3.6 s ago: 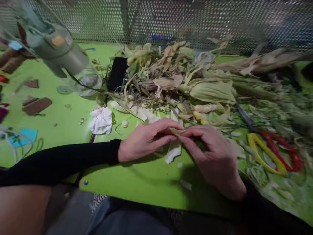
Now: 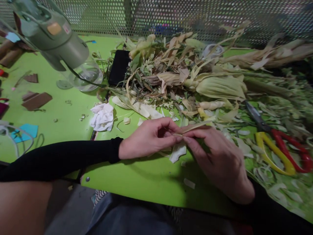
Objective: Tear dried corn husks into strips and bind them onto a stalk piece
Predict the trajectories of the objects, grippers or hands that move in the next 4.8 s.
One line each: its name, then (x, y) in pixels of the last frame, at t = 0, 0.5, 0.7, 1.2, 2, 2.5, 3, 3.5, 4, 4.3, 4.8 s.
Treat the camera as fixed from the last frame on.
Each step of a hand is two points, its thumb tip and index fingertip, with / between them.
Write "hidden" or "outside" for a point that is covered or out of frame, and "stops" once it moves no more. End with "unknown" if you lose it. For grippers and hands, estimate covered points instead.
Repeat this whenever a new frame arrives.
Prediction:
pale corn husk strip: (193, 128) (193, 130) (195, 132) (180, 127) (199, 143) (184, 142) (196, 139) (193, 133) (185, 137) (198, 142) (194, 138)
left hand: (194, 143)/(178, 136) (196, 135)/(177, 136) (196, 136)/(177, 136) (191, 134)/(174, 136) (181, 140)/(181, 138) (184, 141)/(177, 136) (180, 140)/(177, 140) (184, 141)/(178, 137) (185, 137)/(178, 134) (180, 145)/(178, 142) (183, 137)/(177, 136)
right hand: (184, 136)/(180, 137) (181, 134)/(192, 126) (181, 135)/(185, 129) (183, 135)/(182, 135) (185, 141)/(187, 136) (185, 136)/(183, 136) (180, 137)/(183, 137) (182, 137)/(182, 137) (185, 136)/(183, 134) (181, 142)/(186, 138) (180, 139)/(184, 135)

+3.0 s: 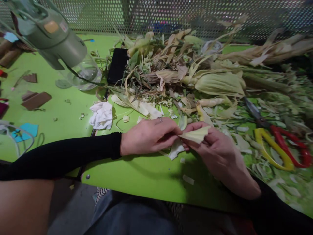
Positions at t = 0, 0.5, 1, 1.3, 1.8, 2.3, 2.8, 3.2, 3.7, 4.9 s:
pale corn husk strip: (195, 135) (191, 130) (184, 134) (197, 138) (192, 134) (189, 133) (196, 139) (183, 131) (179, 120) (172, 126)
left hand: (179, 137)/(176, 137) (183, 138)/(177, 133) (183, 133)/(176, 131) (179, 142)/(177, 139) (182, 133)/(176, 133) (182, 137)/(176, 135) (179, 140)/(181, 139) (183, 130)/(172, 129) (178, 127)/(163, 124) (179, 131)/(165, 126)
right hand: (179, 134)/(182, 134) (181, 133)/(181, 134) (184, 133)/(182, 131) (180, 139)/(185, 135) (179, 136)/(182, 132) (181, 136)/(181, 135) (183, 139)/(184, 135) (178, 134)/(177, 130) (171, 124)/(172, 121) (167, 128)/(172, 127)

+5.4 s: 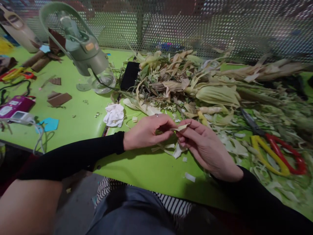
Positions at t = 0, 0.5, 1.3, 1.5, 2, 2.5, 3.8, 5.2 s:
pale corn husk strip: (180, 128) (173, 126) (174, 126) (175, 127) (174, 128) (173, 128) (184, 122) (177, 128)
thin husk-bound stalk piece: (163, 148) (163, 148) (163, 148) (163, 148) (163, 148) (163, 148) (168, 156) hidden
left hand: (174, 132)/(174, 130) (176, 128)/(169, 126) (178, 125)/(167, 127) (179, 128)/(171, 127) (174, 129)/(169, 129) (172, 129)/(170, 129) (166, 151)/(170, 151) (182, 135)/(179, 121)
right hand: (176, 126)/(178, 128) (175, 128)/(175, 129) (173, 129)/(174, 127) (173, 128)/(174, 129) (173, 128)/(174, 128) (173, 129)/(171, 127) (188, 123)/(189, 124) (180, 128)/(181, 126)

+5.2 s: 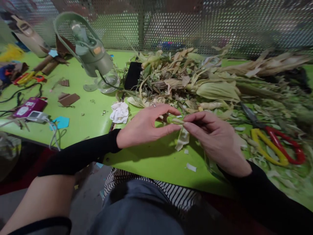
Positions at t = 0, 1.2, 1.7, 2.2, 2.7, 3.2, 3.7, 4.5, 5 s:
pale corn husk strip: (179, 121) (186, 118) (181, 119) (184, 97) (187, 97) (187, 102) (184, 104) (188, 108) (190, 113)
scissors with red and yellow handles: (265, 134) (265, 134) (265, 135) (242, 136) (214, 137) (214, 139) (211, 137) (230, 140) (255, 144)
left hand: (183, 127)/(180, 115) (194, 114)/(184, 117) (180, 121)/(177, 123) (184, 95)/(179, 100) (189, 97)/(183, 101) (189, 101)/(183, 107) (187, 104)/(182, 109) (190, 106)/(185, 110) (197, 109)/(186, 112)
right hand: (181, 122)/(182, 120) (189, 125)/(181, 121) (272, 141)/(283, 147) unknown

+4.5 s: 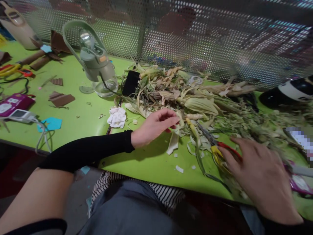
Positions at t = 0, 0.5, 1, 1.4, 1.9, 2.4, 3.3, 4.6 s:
pale corn husk strip: (179, 118) (181, 122) (179, 126) (179, 126) (179, 127) (181, 124) (175, 127) (178, 120)
scissors with red and yellow handles: (210, 148) (224, 154) stops
left hand: (181, 117)/(177, 120) (187, 121)/(178, 121) (179, 127)/(176, 126) (178, 127)/(176, 129) (177, 128)/(177, 128) (179, 125)/(176, 125) (176, 125)/(174, 129) (163, 103)/(162, 105)

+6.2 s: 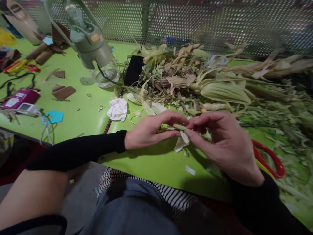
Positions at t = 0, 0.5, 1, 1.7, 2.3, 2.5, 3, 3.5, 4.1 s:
pale corn husk strip: (180, 127) (188, 134) (185, 134) (184, 127) (184, 124) (185, 122) hidden hidden hidden
thin husk-bound stalk piece: (176, 132) (179, 139) (181, 138) (175, 128) (173, 124) (176, 128) (170, 129) (164, 115) (137, 99)
left hand: (183, 134)/(187, 125) (178, 137)/(184, 134) (182, 140)/(180, 136) (182, 130)/(176, 129) (185, 128)/(180, 125) (188, 127)/(178, 129) (173, 121)/(169, 123) (168, 107)/(160, 109) (137, 91)/(132, 93)

